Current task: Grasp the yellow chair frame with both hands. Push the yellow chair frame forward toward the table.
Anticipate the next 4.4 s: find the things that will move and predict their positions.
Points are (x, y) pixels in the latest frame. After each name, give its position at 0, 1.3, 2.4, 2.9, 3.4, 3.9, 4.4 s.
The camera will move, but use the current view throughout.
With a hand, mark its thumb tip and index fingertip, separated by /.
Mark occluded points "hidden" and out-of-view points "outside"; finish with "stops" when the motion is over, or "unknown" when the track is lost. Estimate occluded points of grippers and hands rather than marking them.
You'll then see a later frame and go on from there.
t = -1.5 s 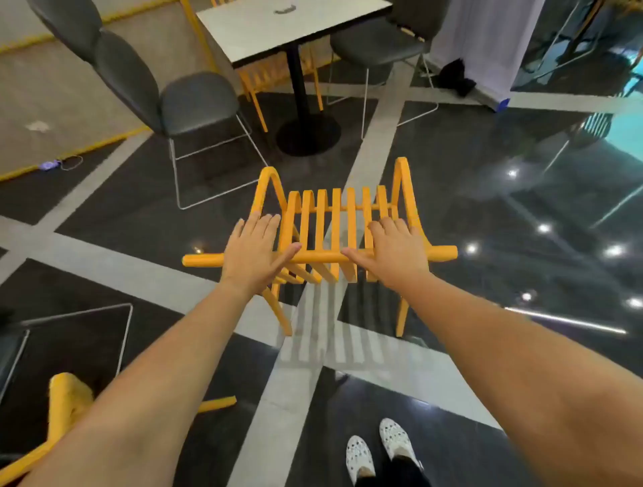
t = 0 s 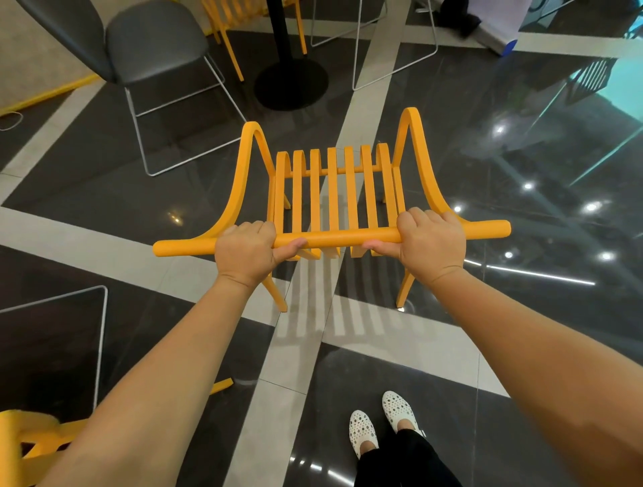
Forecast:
yellow slatted armchair: (333, 209) (368, 80) outside outside outside outside outside
left hand: (302, 233)/(264, 246) (339, 91)/(305, 120) outside/(336, 36) outside/(337, 13) outside outside outside
right hand: (367, 238)/(410, 236) (388, 97)/(417, 98) outside/(421, 6) outside outside outside outside

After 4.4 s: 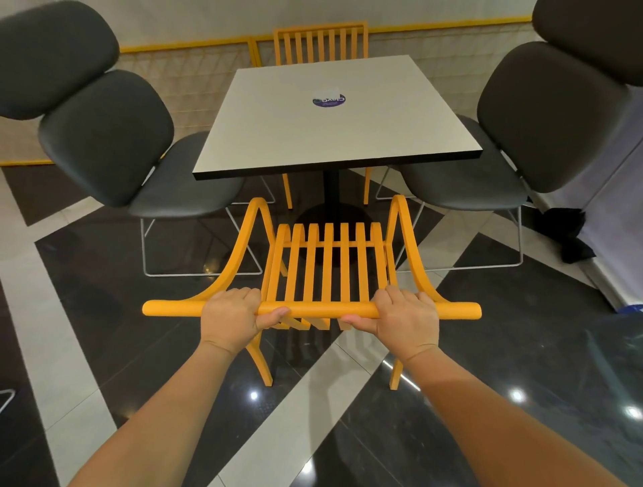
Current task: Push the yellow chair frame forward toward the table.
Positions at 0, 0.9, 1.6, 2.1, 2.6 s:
yellow slatted armchair: (327, 281) (336, 264) (338, 242) (340, 234) (340, 235)
left hand: (286, 298)/(252, 313) (324, 284)/(288, 302) (328, 257)/(294, 278) (320, 247)/(287, 267) (318, 246)/(288, 268)
right hand: (348, 308)/(384, 308) (382, 284)/(417, 284) (383, 256)/(415, 261) (372, 249)/(404, 254) (372, 250)/(404, 257)

